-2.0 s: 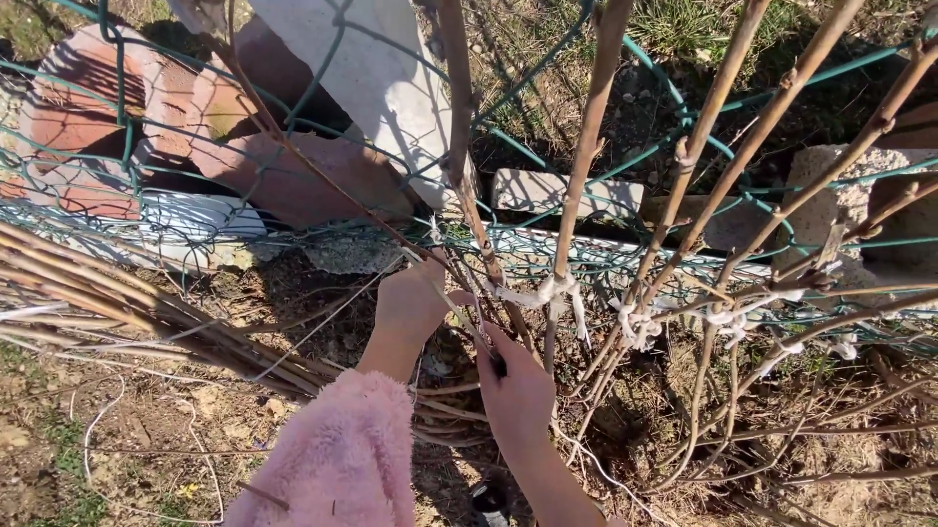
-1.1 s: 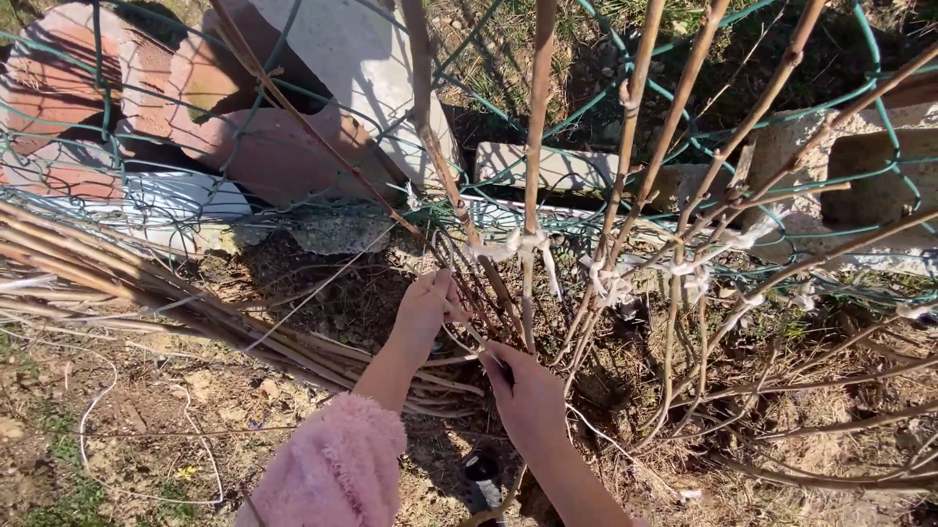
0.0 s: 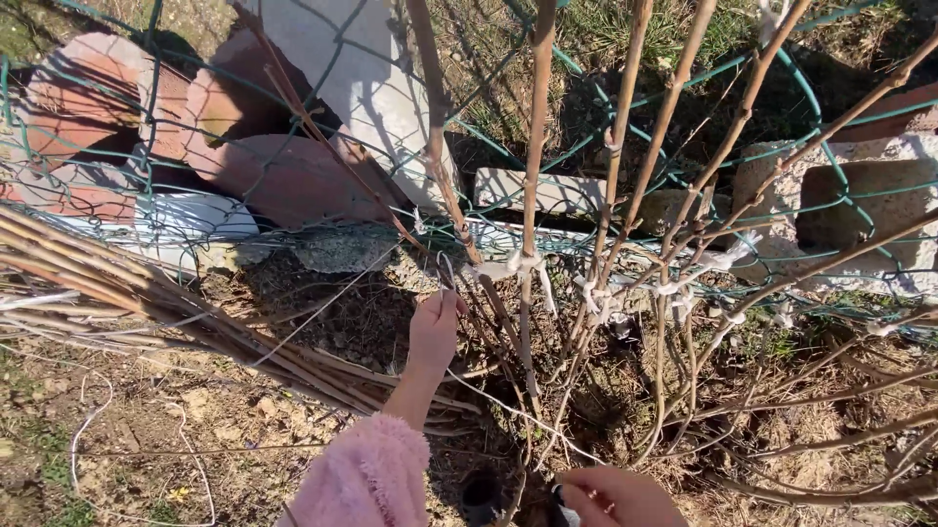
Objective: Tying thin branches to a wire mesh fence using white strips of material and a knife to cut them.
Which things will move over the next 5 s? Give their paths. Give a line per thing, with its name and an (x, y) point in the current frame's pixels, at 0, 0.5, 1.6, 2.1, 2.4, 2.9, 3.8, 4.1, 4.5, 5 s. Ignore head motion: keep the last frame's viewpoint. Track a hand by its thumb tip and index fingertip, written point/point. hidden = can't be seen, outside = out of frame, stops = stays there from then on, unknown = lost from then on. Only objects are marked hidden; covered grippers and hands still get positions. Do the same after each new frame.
long white tying strip: (491, 398) (541, 429) (425, 364) (417, 366) (412, 360) (413, 372) (414, 381) (412, 390) (418, 353) (421, 346)
left hand: (449, 294)/(465, 315) (431, 300)/(453, 306) (429, 281)/(433, 298) (423, 284)/(428, 307) (420, 287)/(432, 304) (417, 289)/(432, 307) (418, 293)/(427, 308) (418, 297)/(425, 306) (418, 289)/(425, 299) (421, 284)/(426, 296)
right hand: (541, 437)/(530, 423) (427, 299)/(437, 299) (433, 318)/(430, 318) (437, 300)/(433, 284) (428, 284)/(436, 275) (422, 281)/(434, 271) (423, 302)/(422, 293) (430, 289)/(426, 296) (429, 280)/(424, 291) (426, 269)/(430, 280)

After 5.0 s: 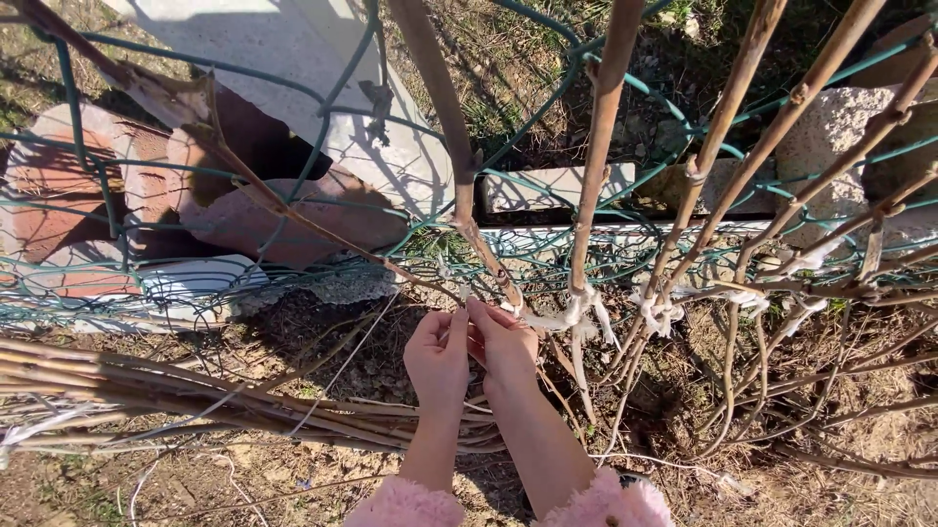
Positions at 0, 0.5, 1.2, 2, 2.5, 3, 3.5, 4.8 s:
long white tying strip: (472, 381) (469, 376) (456, 395) (444, 359) (449, 370) (481, 338) (464, 313) (525, 376)
left hand: (459, 314)/(467, 325) (459, 310)/(468, 320) (464, 309)/(470, 316) (424, 311)/(421, 334) (451, 327)/(464, 328) (470, 322)/(479, 317) (466, 320)/(462, 313) (469, 310)/(475, 313)
right hand: (461, 296)/(466, 305) (473, 301)/(470, 305) (480, 298)/(480, 300) (479, 289)/(484, 288) (489, 307)/(487, 306) (477, 323)/(474, 313) (488, 332)/(478, 323) (456, 317)/(464, 316)

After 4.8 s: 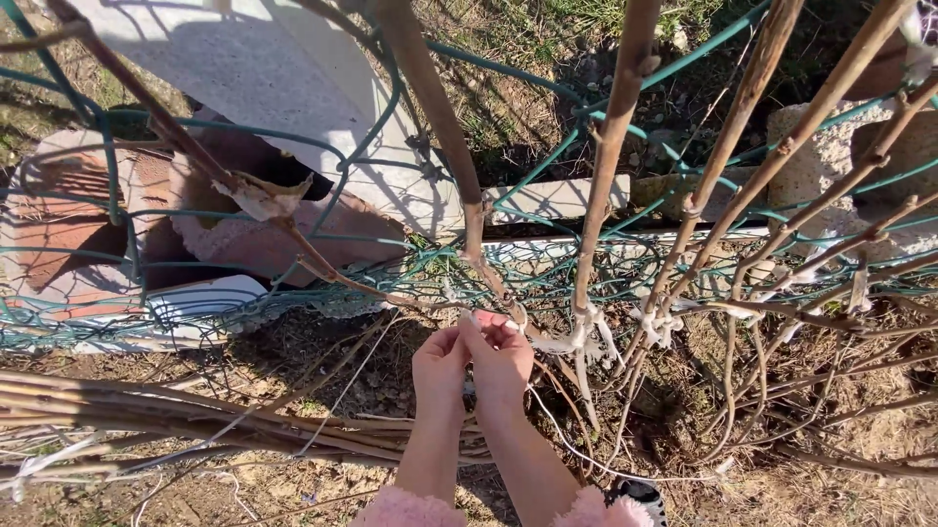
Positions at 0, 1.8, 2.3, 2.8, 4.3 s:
long white tying strip: (531, 392) (542, 424) (573, 390) (500, 452) (519, 384)
left hand: (473, 328)/(479, 331) (476, 324)/(476, 327) (477, 337)/(475, 320) (490, 339)/(493, 333) (475, 334)/(480, 324)

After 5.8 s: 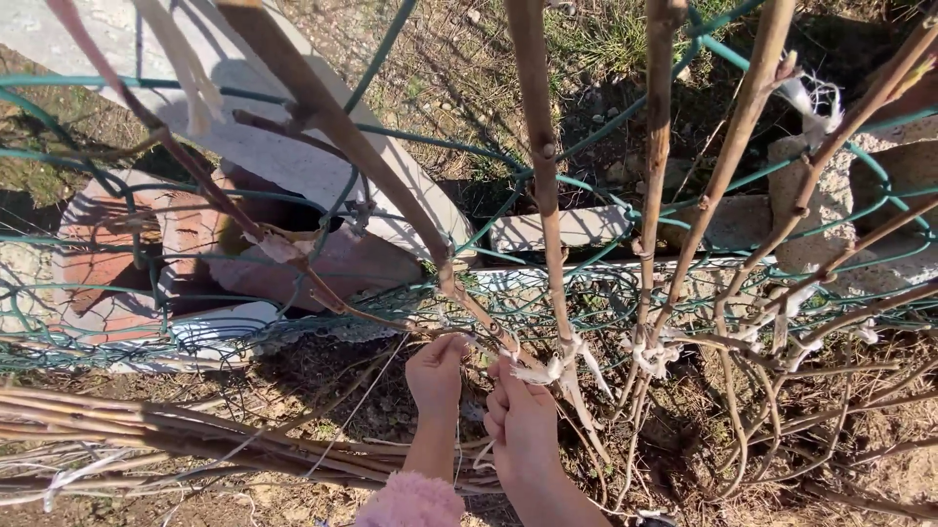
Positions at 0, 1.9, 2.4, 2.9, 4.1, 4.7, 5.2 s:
black-handled knife: hidden hidden hidden (693, 524) (521, 382) (515, 386) (499, 387)
long white tying strip: (476, 359) (545, 464) (526, 441) (532, 433) (529, 428) (522, 428) (495, 404)
left hand: (461, 338)/(465, 335) (473, 364)/(494, 374) (469, 351)/(487, 362) (474, 334)/(489, 344) (484, 364)/(486, 389) (481, 368)/(482, 388) (467, 369)/(468, 384)

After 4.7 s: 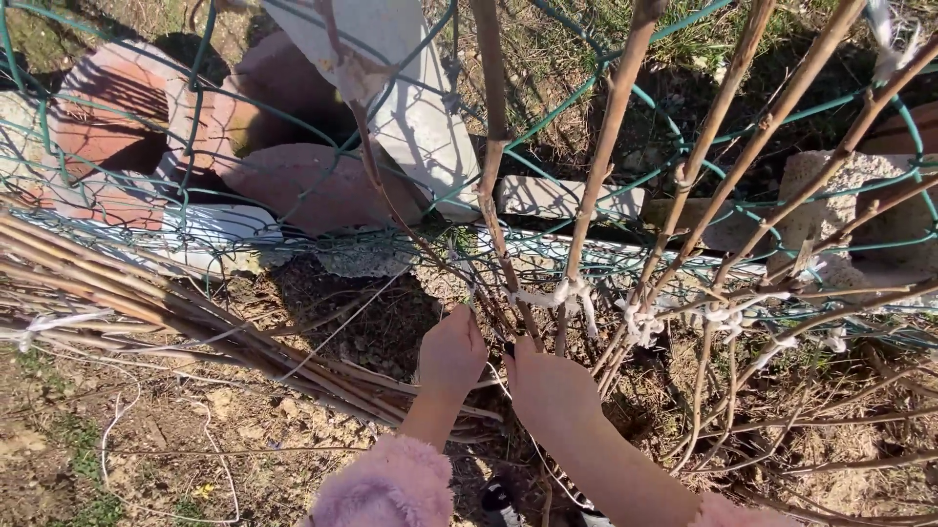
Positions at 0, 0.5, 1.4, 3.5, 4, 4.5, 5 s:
black-handled knife: (503, 341) (487, 339) (484, 344) hidden (317, 497) (545, 217) outside
long white tying strip: (500, 384) (478, 357) (473, 358) outside (202, 427) (424, 218) (425, 37)
left hand: (471, 321)/(468, 339) (457, 318)/(456, 333) (452, 314)/(450, 334) outside (157, 458)/(161, 454) (309, 178)/(317, 147) (380, 82)/(395, 69)
right hand: (507, 361)/(527, 363) (498, 367)/(514, 339) (489, 363)/(502, 374) outside (231, 480)/(261, 440) (411, 274)/(429, 251) (426, 70)/(437, 61)

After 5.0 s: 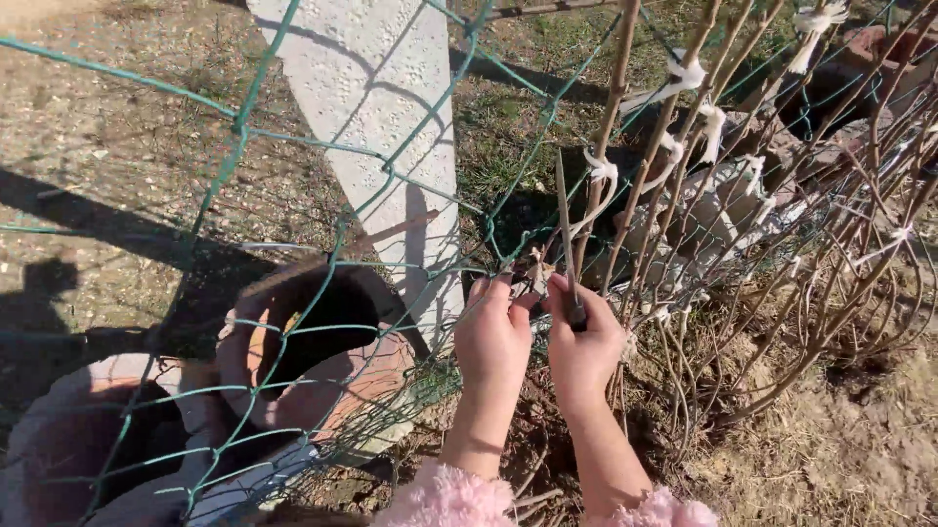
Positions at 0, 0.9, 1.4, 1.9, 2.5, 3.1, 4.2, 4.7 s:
black-handled knife: (567, 249) (555, 259) (591, 291) (585, 268) (551, 266) (557, 290) (621, 242) (641, 268)
long white tying strip: (536, 272) (526, 291) (544, 325) (531, 330) (528, 323) (534, 313) stops
left hand: (516, 299)/(512, 290) (520, 312)/(518, 312) (529, 337)/(538, 346) (533, 359)/(554, 368) (524, 338)/(525, 337) (533, 328)/(538, 338) (535, 332)/(536, 328) (521, 336)/(530, 336)
right hand: (553, 286)/(557, 280) (540, 297)/(544, 267) (553, 350)/(561, 355) (536, 339)/(545, 343) (543, 343)/(544, 338) (550, 343)/(551, 338) (534, 312)/(543, 307) (535, 321)/(548, 320)

